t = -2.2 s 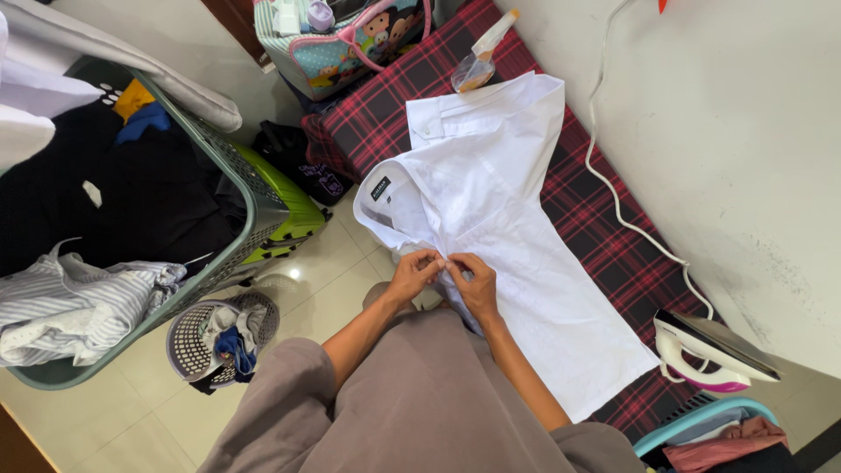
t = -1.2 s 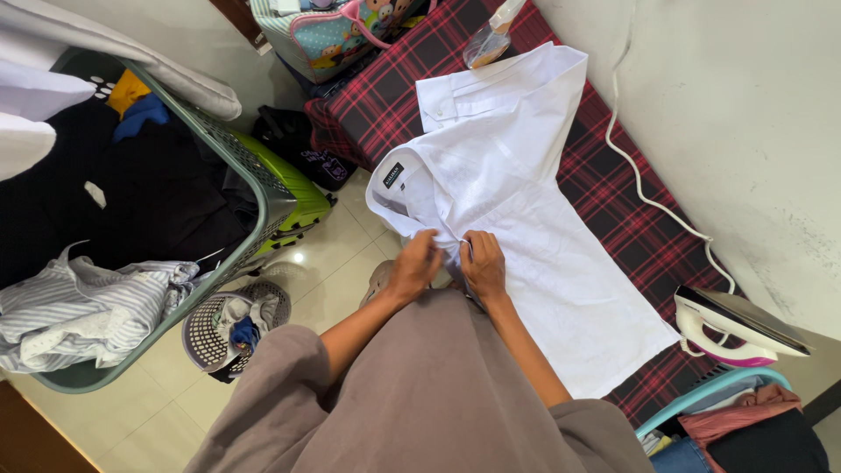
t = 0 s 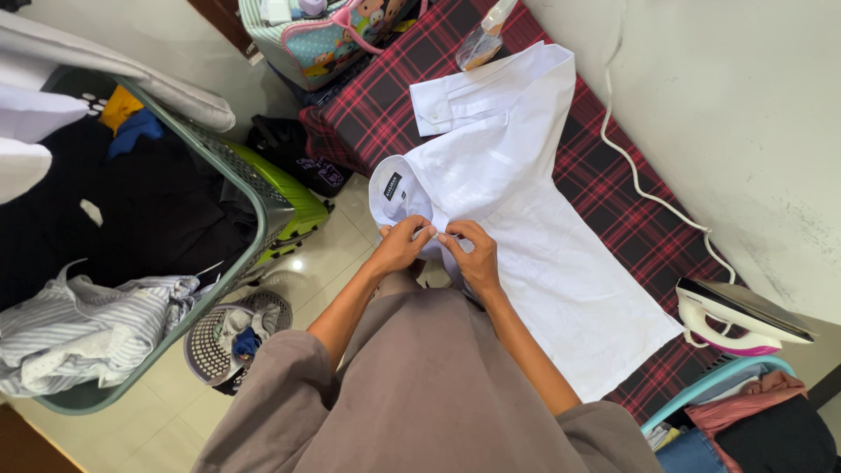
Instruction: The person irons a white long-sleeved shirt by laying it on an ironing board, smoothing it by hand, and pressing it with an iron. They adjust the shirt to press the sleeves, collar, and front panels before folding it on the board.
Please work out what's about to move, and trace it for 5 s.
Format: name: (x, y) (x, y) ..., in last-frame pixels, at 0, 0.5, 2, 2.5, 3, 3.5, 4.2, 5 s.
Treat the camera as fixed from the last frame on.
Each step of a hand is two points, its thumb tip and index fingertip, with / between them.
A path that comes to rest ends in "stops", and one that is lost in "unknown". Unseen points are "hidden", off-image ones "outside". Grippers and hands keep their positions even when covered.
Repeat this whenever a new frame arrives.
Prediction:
white long-sleeved shirt: (519, 221) (519, 220) (519, 224) (518, 224) (509, 216) (496, 238) (499, 258) (509, 249)
left hand: (434, 233)/(430, 235) (441, 235)/(438, 234) (448, 230)/(446, 225) (417, 234)/(421, 216) (388, 172)/(395, 155) (382, 170)/(393, 156) (526, 240)/(536, 218) (528, 276)/(548, 255)
right hand: (440, 237)/(446, 233) (446, 241)/(450, 234) (453, 232)/(452, 224) (442, 237)/(442, 230) (485, 141)/(481, 127) (537, 286)/(555, 271) (637, 348)/(655, 355) (586, 414)/(584, 426)

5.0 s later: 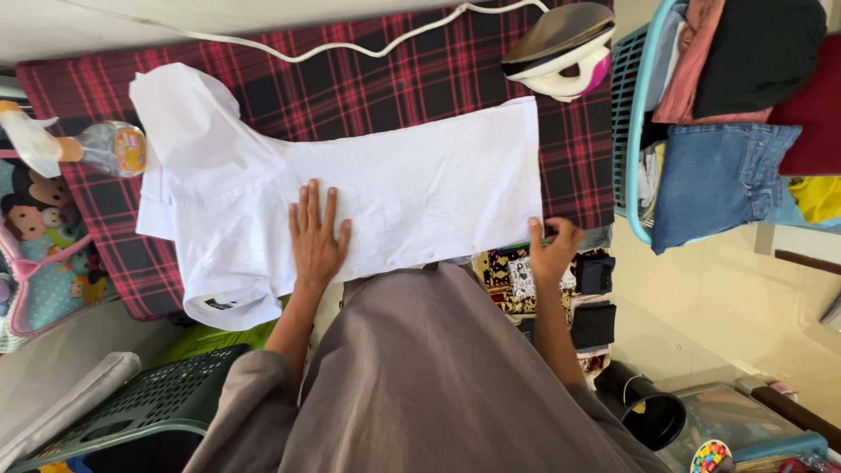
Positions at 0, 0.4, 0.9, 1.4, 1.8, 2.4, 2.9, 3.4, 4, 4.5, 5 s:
white long-sleeved shirt: (344, 197) (335, 202) (309, 223) (326, 232) stops
clear spray bottle: (85, 147) (85, 147) (85, 147) (85, 147) (41, 219) (369, 298) (408, 301) (404, 310) (399, 307) (396, 295) (428, 270)
white and pink iron: (561, 53) (561, 53) (561, 53) (561, 53) (561, 53) (561, 53) (535, 92) (447, 226) (484, 179) (458, 241) (555, 151)
left hand: (345, 222)/(332, 193) (347, 224)/(333, 188) (282, 254)/(266, 225) (112, 170)/(25, 174) (39, 212)/(5, 200) (390, 294)/(374, 287) (428, 293)/(413, 300) (423, 303)/(406, 295) (418, 300)/(403, 294) (420, 290)/(399, 285) (451, 267)/(428, 276)
right hand: (532, 220)/(547, 225) (528, 227)/(543, 229) (432, 172)/(432, 139) (344, 243)/(333, 212) (444, 195)/(457, 157) (561, 151)/(588, 126) (533, 107)/(552, 85) (437, 216)/(423, 210) (463, 180)/(467, 154) (453, 234)/(448, 222) (542, 153)/(553, 131)

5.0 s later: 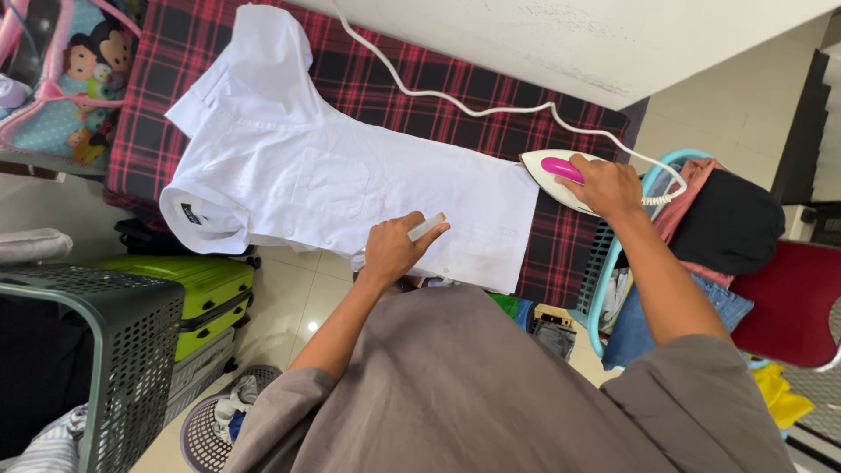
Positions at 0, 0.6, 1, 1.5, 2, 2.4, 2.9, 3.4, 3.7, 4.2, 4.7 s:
white long-sleeved shirt: (339, 177) (339, 177) (339, 177) (339, 177) (339, 177) (339, 177) (339, 177) (339, 177) (358, 178) (346, 173) (345, 175)
clear spray bottle: (422, 233) (365, 214) (318, 205) (238, 152) (236, 154) (180, 139) (127, 102) (151, 110) stops
white and pink iron: (569, 179) (525, 194) (436, 165) (381, 166) (336, 148) (329, 147) (282, 143) (342, 138) (336, 142) (349, 158) (259, 136)
left hand: (446, 229)/(420, 234) (383, 200)/(370, 212) (328, 187)/(316, 194) (240, 122)/(239, 124) (233, 128)/(233, 125) (164, 109)/(169, 115) (96, 61)/(85, 57) (195, 134)/(164, 113) (237, 82)/(212, 57) (241, 75)/(205, 53) (206, 173)/(194, 154)
right hand: (557, 181)/(572, 168) (514, 196)/(529, 181) (421, 170)/(432, 153) (370, 168)/(377, 154) (327, 154)/(332, 144) (318, 162)/(320, 150) (266, 143)/(277, 126) (328, 143)/(340, 130) (325, 151)/(336, 140) (343, 154)/(347, 141) (246, 143)/(255, 127)

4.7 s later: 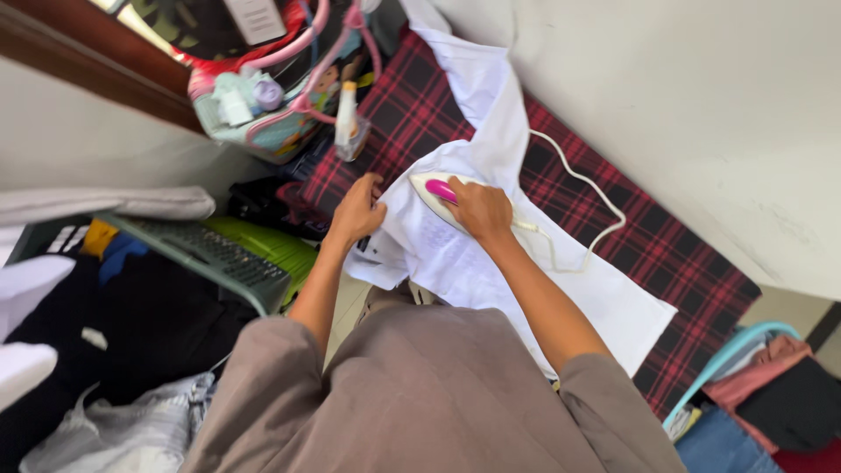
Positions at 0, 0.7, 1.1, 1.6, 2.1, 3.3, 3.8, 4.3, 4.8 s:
white long-sleeved shirt: (489, 250) (481, 234) (482, 239) (486, 241) (486, 236) (497, 239) stops
white and pink iron: (449, 198) (400, 195) (399, 210) (498, 238) (506, 244) (493, 284) (553, 310) (596, 318) (633, 330)
left hand: (379, 204)/(375, 182) (349, 214)/(349, 206) (349, 215)/(348, 210) (353, 213)/(351, 206) (354, 214)/(365, 203) (366, 207)/(374, 195) (491, 267)/(513, 260) (527, 273)/(538, 247) (533, 268)/(543, 241)
right hand: (439, 203)/(452, 191) (397, 195)/(402, 178) (397, 199)/(398, 184) (490, 237)/(507, 224) (495, 248)/(507, 237) (490, 285)/(502, 278) (543, 320)/(548, 312) (593, 314)/(607, 311) (621, 323)/(629, 317)

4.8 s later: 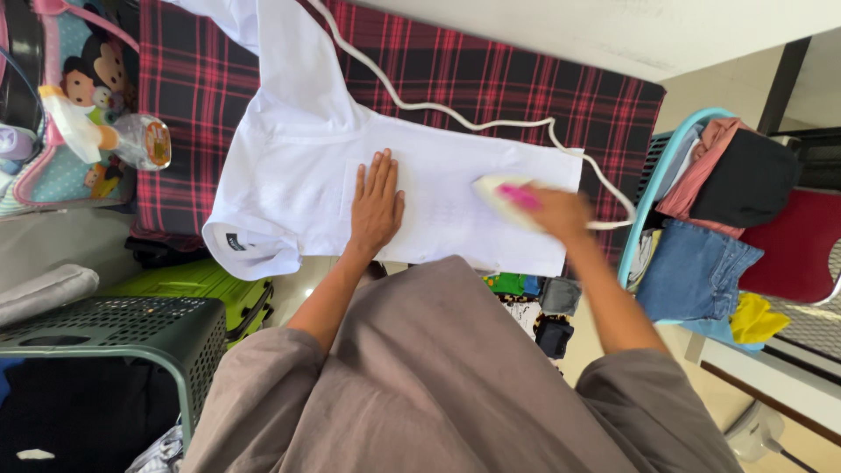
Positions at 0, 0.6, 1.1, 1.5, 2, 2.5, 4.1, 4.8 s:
white long-sleeved shirt: (374, 181) (374, 181) (374, 181) (374, 181) (374, 181) (328, 161) (296, 92) (305, 100)
white and pink iron: (522, 201) (531, 246) (499, 211) (595, 155) (634, 100) (577, 88) stops
left hand: (398, 192)/(391, 160) (406, 181)/(394, 148) (411, 181)/(397, 147) (388, 173)/(366, 143) (243, 172)/(209, 149) (188, 117)/(142, 89) unknown
right hand: (508, 200)/(517, 189) (526, 252)/(526, 245) (493, 215)/(491, 205) (585, 156)/(594, 142) (637, 111)/(668, 95) (518, 144)/(550, 134) (495, 69)/(528, 27) (469, 207)/(479, 207)

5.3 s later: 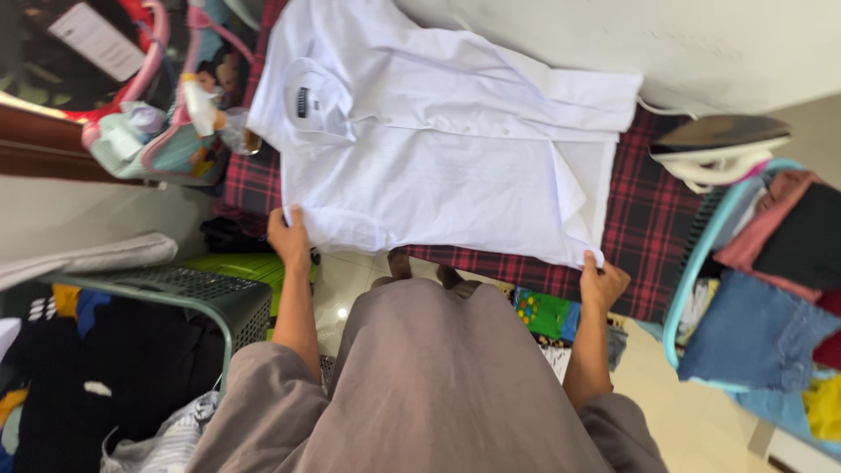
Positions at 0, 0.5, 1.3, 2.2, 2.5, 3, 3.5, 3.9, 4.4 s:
white long-sleeved shirt: (440, 138) (440, 139) (437, 165) (450, 163) (448, 166) (443, 157) (438, 157) (448, 158) (457, 148)
left hand: (295, 204)/(292, 211) (302, 209)/(296, 210) (294, 120)/(270, 123) (317, 113)/(299, 74) (291, 141)/(294, 141) (297, 141)/(295, 136) (486, 205)/(494, 193) (470, 209)/(478, 182) (328, 198)/(311, 174)
right hand: (586, 245)/(593, 254) (597, 262)/(604, 266) (587, 201)/(605, 201) (579, 212)/(598, 220) (583, 214)/(596, 212) (603, 192)/(616, 191) (630, 155)/(636, 158) (557, 214)/(572, 194) (597, 242)/(623, 220)

